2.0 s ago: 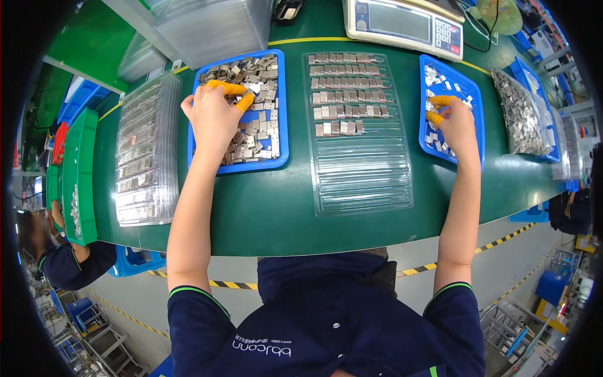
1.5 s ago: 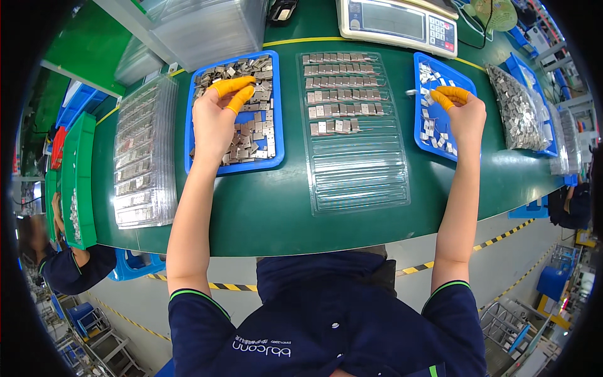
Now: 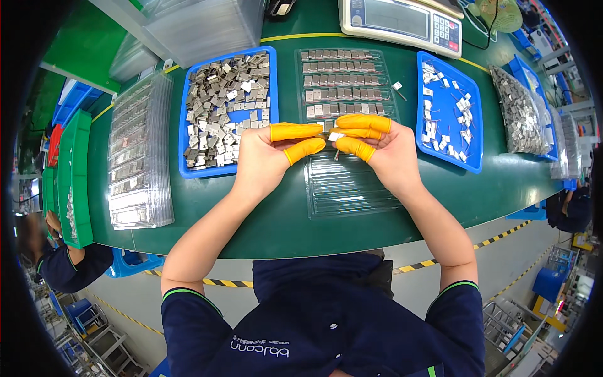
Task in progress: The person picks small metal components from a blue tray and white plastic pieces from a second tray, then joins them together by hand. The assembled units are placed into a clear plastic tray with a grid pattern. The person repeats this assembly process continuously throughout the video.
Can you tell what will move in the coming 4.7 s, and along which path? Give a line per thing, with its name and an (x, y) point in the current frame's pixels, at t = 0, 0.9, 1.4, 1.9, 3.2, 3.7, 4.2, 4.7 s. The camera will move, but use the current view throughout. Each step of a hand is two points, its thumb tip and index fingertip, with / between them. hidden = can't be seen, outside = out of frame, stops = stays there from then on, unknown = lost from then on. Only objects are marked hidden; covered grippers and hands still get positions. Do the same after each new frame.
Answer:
small metal shell: (324, 135) (331, 147) (336, 150) (367, 121) (362, 125) stops
white plastic piece with wire: (335, 137) (339, 149) (338, 152) hidden hidden hidden hidden hidden
small metal shell: hidden hidden hidden hidden hidden (246, 91) (310, 128) (321, 134)
white plastic piece with wire: (397, 86) (397, 86) (397, 86) (397, 86) (403, 76) (380, 95) (334, 129) (334, 132)
left hand: (316, 146)/(316, 127) (322, 156)/(325, 142) (325, 157)/(328, 141) (316, 143)/(317, 127) (241, 101)/(231, 92) (247, 95)/(244, 89) (310, 141)/(312, 121) (318, 147)/(322, 128)
right hand: (342, 143)/(341, 121) (343, 157)/(343, 137) (338, 159)/(337, 145) (374, 132)/(373, 118) (413, 82)/(412, 74) (387, 103)/(386, 86) (346, 135)/(346, 115) (344, 140)/(344, 124)

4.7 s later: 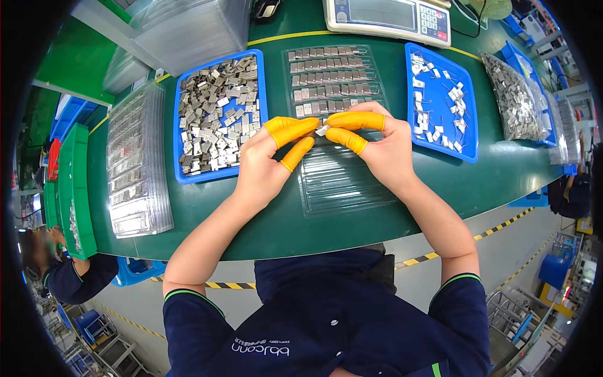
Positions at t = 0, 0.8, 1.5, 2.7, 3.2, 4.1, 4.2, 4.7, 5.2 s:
small metal shell: (314, 133) (321, 154) (327, 146) (361, 120) stops
white plastic piece with wire: (322, 130) (327, 153) (328, 145) hidden hidden hidden hidden hidden hidden
small metal shell: hidden hidden hidden hidden hidden (286, 130) (286, 126) (309, 126) (312, 134)
white plastic piece with wire: hidden hidden hidden hidden hidden (351, 104) (347, 111) (324, 122) (320, 132)
left hand: (309, 146)/(312, 127) (310, 158)/(314, 143) (314, 156)/(316, 133) (209, 98)/(203, 90) (220, 104)/(215, 94) (286, 138)/(284, 121) (289, 135)/(285, 119) (301, 141)/(305, 120) (301, 142)/(302, 132)
right hand: (335, 137)/(333, 122) (333, 165)/(328, 146) (335, 156)/(334, 140) (422, 89)/(427, 83) (424, 97)/(426, 89) (351, 114)/(350, 102) (347, 120)/(344, 107) (330, 131)/(328, 109) (330, 135)/(328, 119)

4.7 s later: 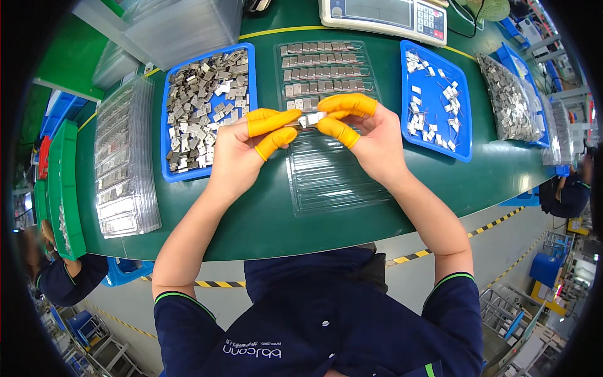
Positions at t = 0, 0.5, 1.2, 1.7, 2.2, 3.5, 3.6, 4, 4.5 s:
small metal shell: (300, 123) (302, 130) (301, 126) (306, 159) (339, 101) (361, 116) stops
white plastic piece with wire: (316, 118) (311, 128) (306, 126) (311, 159) hidden hidden hidden hidden hidden
small metal shell: hidden hidden hidden hidden hidden hidden hidden (215, 86) (290, 126)
white plastic piece with wire: hidden hidden hidden hidden hidden hidden hidden (434, 72) (334, 111)
left hand: (291, 137)/(296, 116) (291, 139)/(293, 128) (292, 136)/(294, 129) (295, 160)/(301, 154) (295, 144)/(298, 133) (220, 99)/(209, 86) (217, 94)/(207, 84) (215, 92)/(210, 82) (289, 139)/(286, 120)
right hand: (322, 127)/(320, 105) (321, 132)/(320, 115) (315, 136)/(311, 121) (315, 167)/(306, 147) (350, 118)/(350, 105) (417, 94)/(422, 89) (417, 91)/(421, 86) (438, 75)/(440, 68) (343, 120)/(344, 101)

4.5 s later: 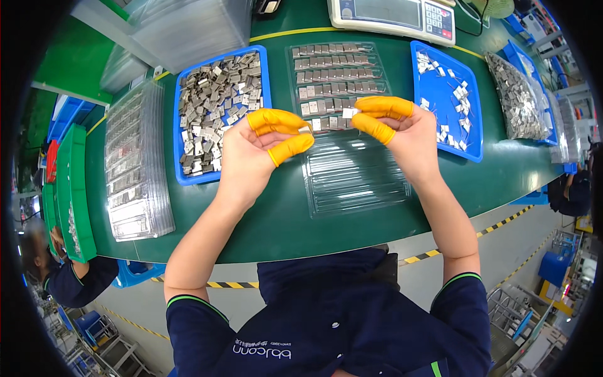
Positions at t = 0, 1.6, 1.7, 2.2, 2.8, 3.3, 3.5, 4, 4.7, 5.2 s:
small metal shell: (305, 129) (317, 127) (316, 126) (334, 145) (383, 101) (383, 121) (383, 120) (381, 117) stops
white plastic piece with wire: (349, 113) (320, 132) (320, 132) (337, 145) hidden hidden hidden hidden hidden hidden
left hand: (305, 141)/(301, 122) (311, 137)/(311, 117) (308, 137)/(309, 120) (324, 151)/(324, 135) (363, 103)/(363, 87) (363, 155)/(369, 129) (372, 158)/(374, 127) (376, 158)/(373, 126) (375, 214)/(400, 187) (377, 184)/(396, 163)
right hand: (357, 123)/(358, 104) (329, 144)/(338, 108) (332, 145)/(332, 121) (347, 158)/(339, 149) (399, 114)/(400, 102) (403, 126)/(394, 118) (401, 125)/(392, 116) (410, 113)/(409, 103) (420, 114)/(424, 99) (431, 101)/(431, 88)

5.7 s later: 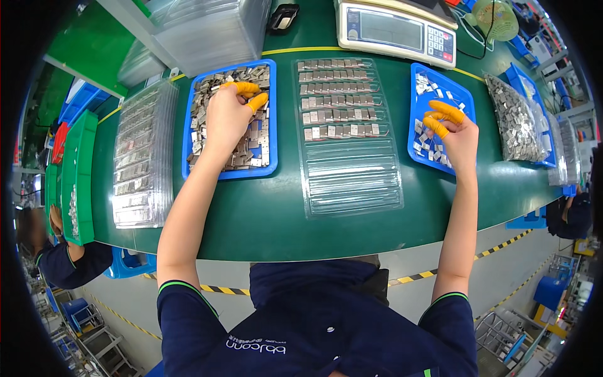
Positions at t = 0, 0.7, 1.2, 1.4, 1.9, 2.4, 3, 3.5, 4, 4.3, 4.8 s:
small metal shell: hidden (289, 119) (303, 138) (303, 137) (312, 145) (321, 162) (327, 133) (317, 141) (309, 149) stops
white plastic piece with wire: hidden (442, 96) (324, 138) (316, 140) (323, 145) (329, 162) hidden hidden hidden hidden hidden
left hand: (259, 98)/(249, 89) (278, 119)/(284, 108) (295, 142)/(295, 126) (298, 143)/(300, 127) (304, 149)/(303, 135) (309, 160)/(311, 151) (295, 138)/(299, 123) (277, 176)/(278, 148) (284, 169)/(285, 140) (319, 192)/(325, 153) (321, 198)/(321, 157)
right hand: (429, 121)/(430, 106) (440, 103)/(440, 91) (331, 145)/(331, 132) (325, 148)/(324, 134) (333, 153)/(333, 138) (332, 166)/(328, 151) (336, 143)/(336, 134) (320, 163)/(318, 153) (379, 103)/(380, 89) (425, 93)/(427, 83) (441, 132)/(450, 111)

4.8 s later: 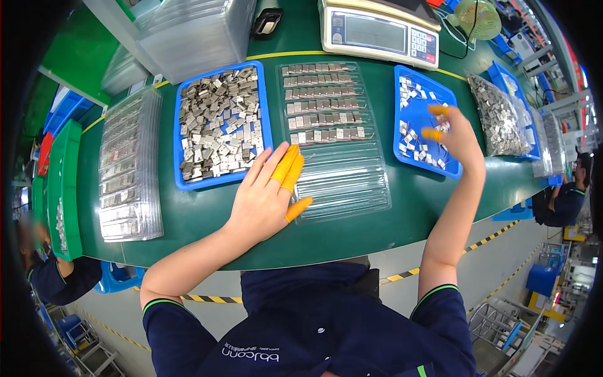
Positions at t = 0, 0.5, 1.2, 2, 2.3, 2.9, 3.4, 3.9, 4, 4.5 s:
small metal shell: hidden hidden hidden (253, 101) (279, 123) (295, 136) (297, 141) (298, 146) (298, 145) (304, 161)
white plastic piece with wire: hidden hidden hidden (386, 96) (319, 115) (304, 136) (306, 139) (308, 144) (307, 145) (312, 162)
left hand: (310, 203)/(309, 162) (316, 225)/(340, 207) (241, 110)/(233, 100) (249, 109)/(250, 100) (271, 130)/(275, 120) (286, 147)/(286, 133) (287, 149)/(288, 136) (289, 154)/(288, 139) (288, 153)/(288, 137) (293, 163)/(295, 152)
right hand: (426, 133)/(434, 112) (426, 118)/(437, 101) (424, 117)/(427, 105) (379, 110)/(378, 87) (327, 126)/(324, 111) (312, 141)/(308, 129) (315, 144)/(311, 135) (318, 148)/(314, 140) (319, 148)/(315, 139) (314, 167)/(308, 150)

